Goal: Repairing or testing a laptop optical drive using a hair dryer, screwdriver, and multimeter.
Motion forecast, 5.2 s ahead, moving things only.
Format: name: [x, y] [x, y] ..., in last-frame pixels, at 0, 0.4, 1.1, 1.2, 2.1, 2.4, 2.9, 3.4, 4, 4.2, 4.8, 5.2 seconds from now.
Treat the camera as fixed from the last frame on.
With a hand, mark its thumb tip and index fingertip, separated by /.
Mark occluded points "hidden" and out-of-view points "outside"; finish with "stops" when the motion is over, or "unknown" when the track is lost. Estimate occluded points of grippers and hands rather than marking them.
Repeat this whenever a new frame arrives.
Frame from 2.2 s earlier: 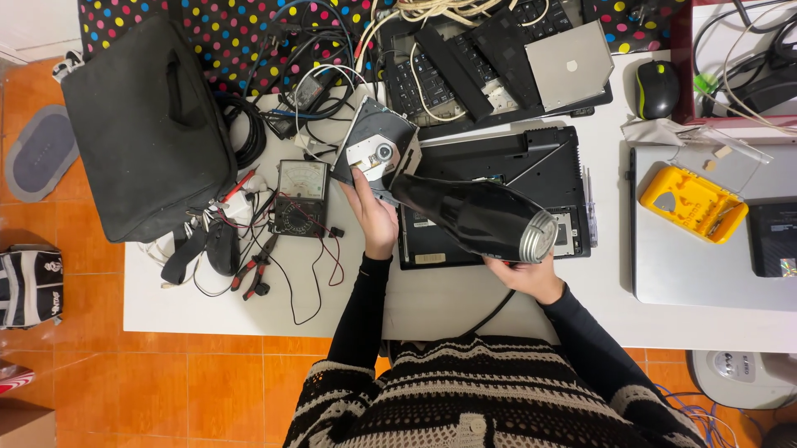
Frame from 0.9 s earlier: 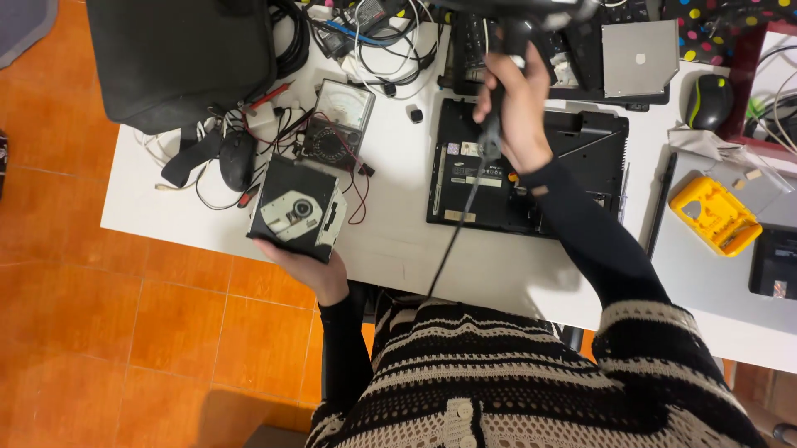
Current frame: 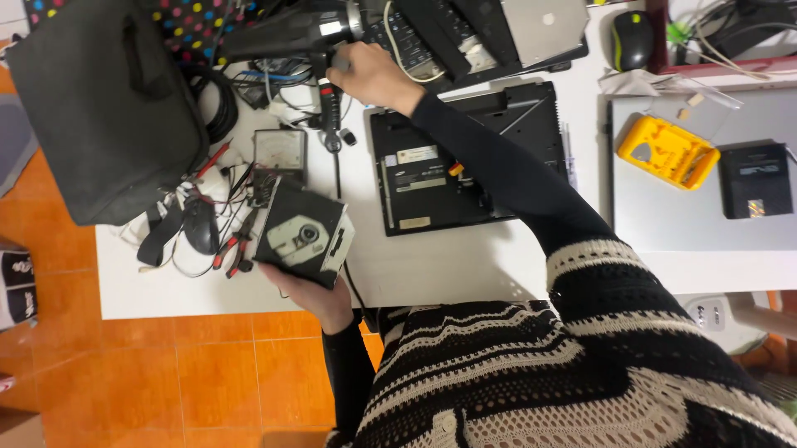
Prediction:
black hair dryer: [303, 34] [310, 32] [310, 32] [310, 32] [310, 32] [310, 32] [310, 32] [310, 32] [314, 42] [314, 26] [474, 99] [526, 129]
open optical drive: [303, 233] [360, 131] [393, 83] [395, 85] [409, 79] stops
silver metal drive cover: [545, 25] [545, 25] [545, 25] [545, 25] [547, 16] outside [466, 125] [354, 145] [265, 153] [260, 155] [327, 140] [373, 146]
left hand: [262, 267]/[270, 232] [312, 151]/[334, 120] [345, 81]/[359, 74] [354, 78]/[360, 79] [380, 151]/[373, 129] [394, 149]/[390, 126] [398, 111]/[472, 103] [302, 135]/[375, 111] [217, 177]/[253, 112] [213, 182]/[244, 115] [286, 158]/[319, 110] [328, 160]/[354, 97]
right hand: [329, 73]/[336, 65] [467, 134]/[468, 145] [472, 180]/[466, 193] [480, 176]/[473, 188] [593, 20]/[599, 20] outside [520, 92]/[516, 96] [373, 99]/[373, 99] [322, 88]/[345, 80] [327, 78]/[347, 69] [469, 166]/[476, 147] [506, 181]/[514, 169]

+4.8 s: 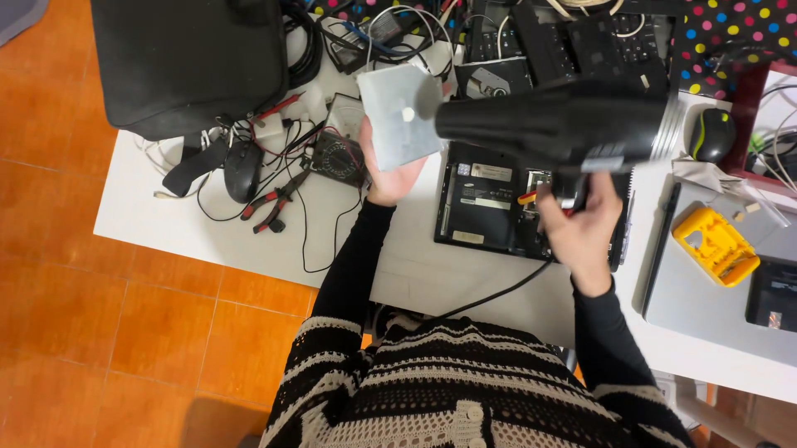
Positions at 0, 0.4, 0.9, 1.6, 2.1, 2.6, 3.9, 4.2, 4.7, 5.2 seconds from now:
black hair dryer: [579, 127] [608, 172] [623, 174] [628, 179] [612, 195] [573, 213] [599, 183] [613, 184] [629, 184] [631, 184]
silver metal drive cover: [403, 116] [456, 137] [464, 154] [469, 166] [453, 145] [439, 126] [447, 146] [481, 150] [480, 157] [482, 156]
left hand: [363, 118]/[408, 84] [415, 133]/[454, 84] [438, 167]/[471, 112] [436, 168]/[477, 149] [422, 167]/[441, 143] [399, 127]/[435, 78] [412, 159]/[440, 140] [463, 155]/[491, 111] [461, 152]/[497, 136] [459, 150]/[502, 155]
right hand: [543, 188]/[558, 172] [565, 213]/[579, 206] [575, 213]/[589, 205] [575, 218]/[587, 211] [567, 227]/[580, 222] [546, 246]/[559, 232] [560, 220]/[574, 212] [561, 224]/[573, 219] [572, 223]/[587, 211] [574, 222]/[591, 210]

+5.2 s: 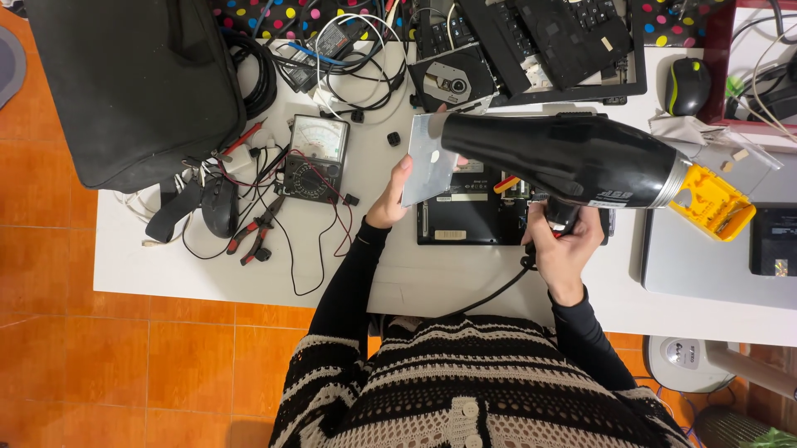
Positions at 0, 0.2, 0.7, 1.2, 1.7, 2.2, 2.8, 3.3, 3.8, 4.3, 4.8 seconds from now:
black hair dryer: [583, 161] [576, 161] [569, 168] [569, 167] [534, 178] [522, 186] [524, 182] [529, 176] [529, 177] [534, 177] [559, 154]
silver metal drive cover: [430, 157] [432, 158] [428, 165] [425, 161] [409, 145] [398, 143] [393, 140] [394, 143] [396, 144] [395, 144] [418, 149]
left hand: [405, 154]/[454, 150] [410, 157]/[443, 124] [412, 160]/[437, 118] [407, 161]/[430, 121] [384, 154]/[405, 97] [364, 152]/[390, 93] [360, 150]/[385, 89] [359, 154]/[390, 90] [362, 156]/[391, 91] [361, 156]/[388, 91] [388, 154]/[433, 141]
right hand: [535, 206]/[550, 192] [533, 207]/[546, 193] [525, 212]/[536, 206] [525, 212]/[537, 206] [513, 219]/[522, 219] [504, 226]/[510, 228] [505, 225]/[512, 221] [508, 219]/[517, 216] [507, 218]/[516, 217] [510, 216]/[520, 212] [520, 200]/[534, 189]

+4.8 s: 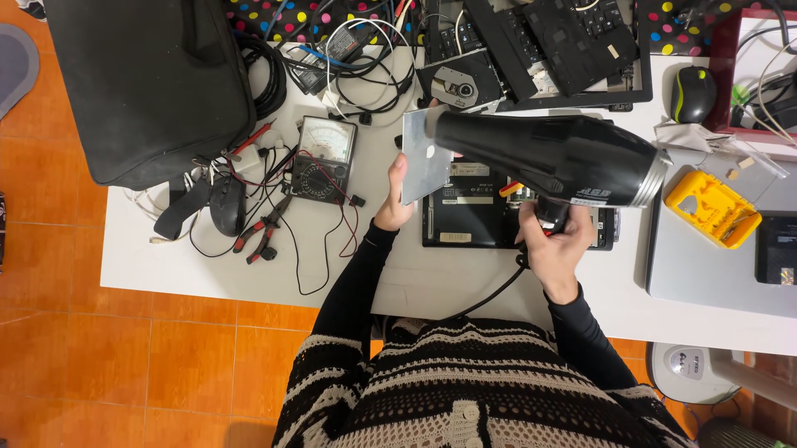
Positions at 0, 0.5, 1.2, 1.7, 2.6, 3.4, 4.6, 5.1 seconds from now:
black hair dryer: [567, 159] [501, 34] outside [406, 17] stops
silver metal drive cover: [426, 153] [312, 148] [308, 137] [329, 134] [624, 59] [598, 85] [626, 78] [626, 78]
left hand: [397, 157]/[441, 145] [307, 171]/[274, 122] [278, 168]/[274, 111] [315, 174]/[286, 142] [411, 200]/[414, 176] [425, 189]/[422, 167] [421, 192]/[415, 170] [408, 193]/[414, 164]
right hand: [527, 205]/[541, 194] [466, 117]/[478, 95] [348, 32]/[354, 28] [359, 91]/[372, 51] [636, 78]/[628, 85] [614, 113]/[621, 93] [508, 248]/[500, 247] [505, 247]/[494, 244]

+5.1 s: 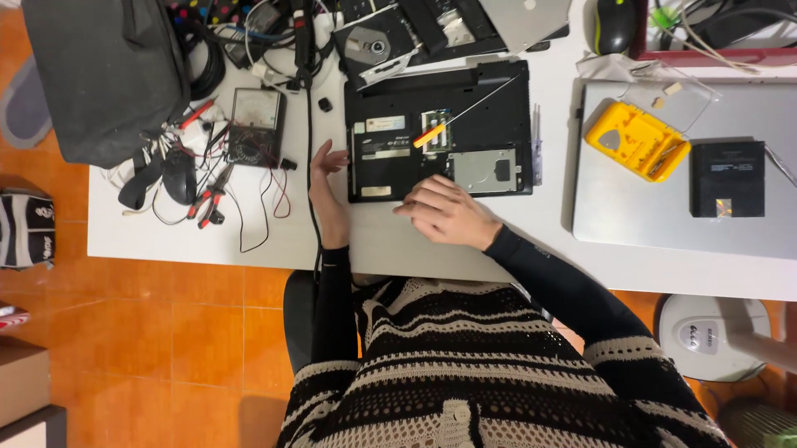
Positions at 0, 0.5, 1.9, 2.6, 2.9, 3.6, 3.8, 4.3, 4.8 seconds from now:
open optical drive: [375, 46] [375, 46] [372, 59] [360, 43] [429, 79] [441, 116] [401, 86] [383, 77] [388, 78]
red and yellow screwdriver: [442, 127] [442, 127] [442, 127] [442, 127] [442, 127] [442, 127] [442, 127] [439, 142] [568, 137]
left hand: [315, 167]/[330, 141] [297, 170]/[318, 141] [346, 75]/[328, 53] [354, 81]/[323, 44] [420, 132]/[410, 92] [427, 136]/[428, 102] [391, 110]/[387, 80] [373, 100]/[368, 76] [351, 95]/[367, 79]
right hand: [415, 213]/[400, 210] [414, 209]/[396, 207] [417, 207]/[402, 198] [428, 193]/[415, 185] [461, 141]/[471, 104] [476, 131]/[467, 134] [474, 123]/[479, 99] [442, 148]/[435, 134] [552, 127]/[590, 112]

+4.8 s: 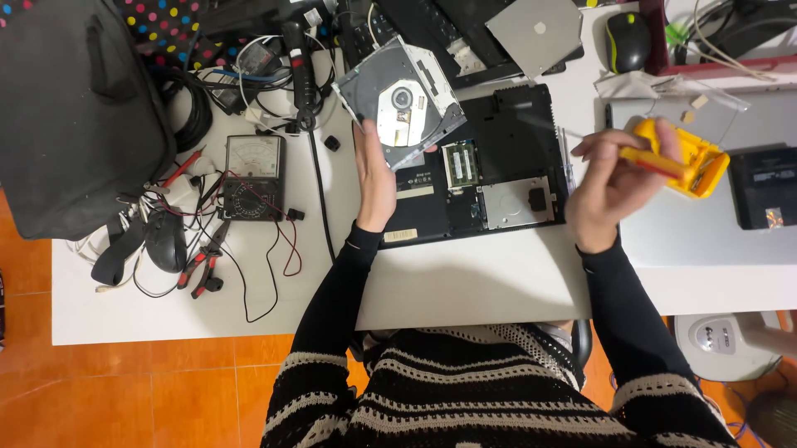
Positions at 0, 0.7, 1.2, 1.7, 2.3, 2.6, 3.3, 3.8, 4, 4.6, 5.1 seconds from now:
open optical drive: [400, 102] [432, 120] [444, 121] [455, 146] [462, 169] [463, 172] [462, 169] [460, 172] [462, 175] [449, 147] [423, 123]
red and yellow screwdriver: [626, 153] [561, 159] [528, 193] [630, 114] [575, 83] [565, 88] [553, 93] [556, 91] [551, 93] [573, 79] [511, 101]
left hand: [366, 126]/[377, 106] [401, 131]/[423, 127] [420, 151]/[425, 129] [413, 134]/[430, 113] [427, 150]/[446, 141] [428, 150]/[448, 150] [424, 147]/[444, 151] [424, 150]/[443, 146] [426, 153]/[442, 140] [407, 135]/[422, 118] [382, 117]/[387, 113]
right hand: [608, 144]/[657, 124] [549, 159]/[547, 151] [517, 198]/[515, 184] [607, 123]/[610, 98] [556, 92]/[561, 96] [543, 94]/[550, 103] [527, 95]/[542, 106] [536, 95]/[542, 108] [528, 95]/[536, 109] [555, 92]/[556, 100] [501, 106]/[501, 88]

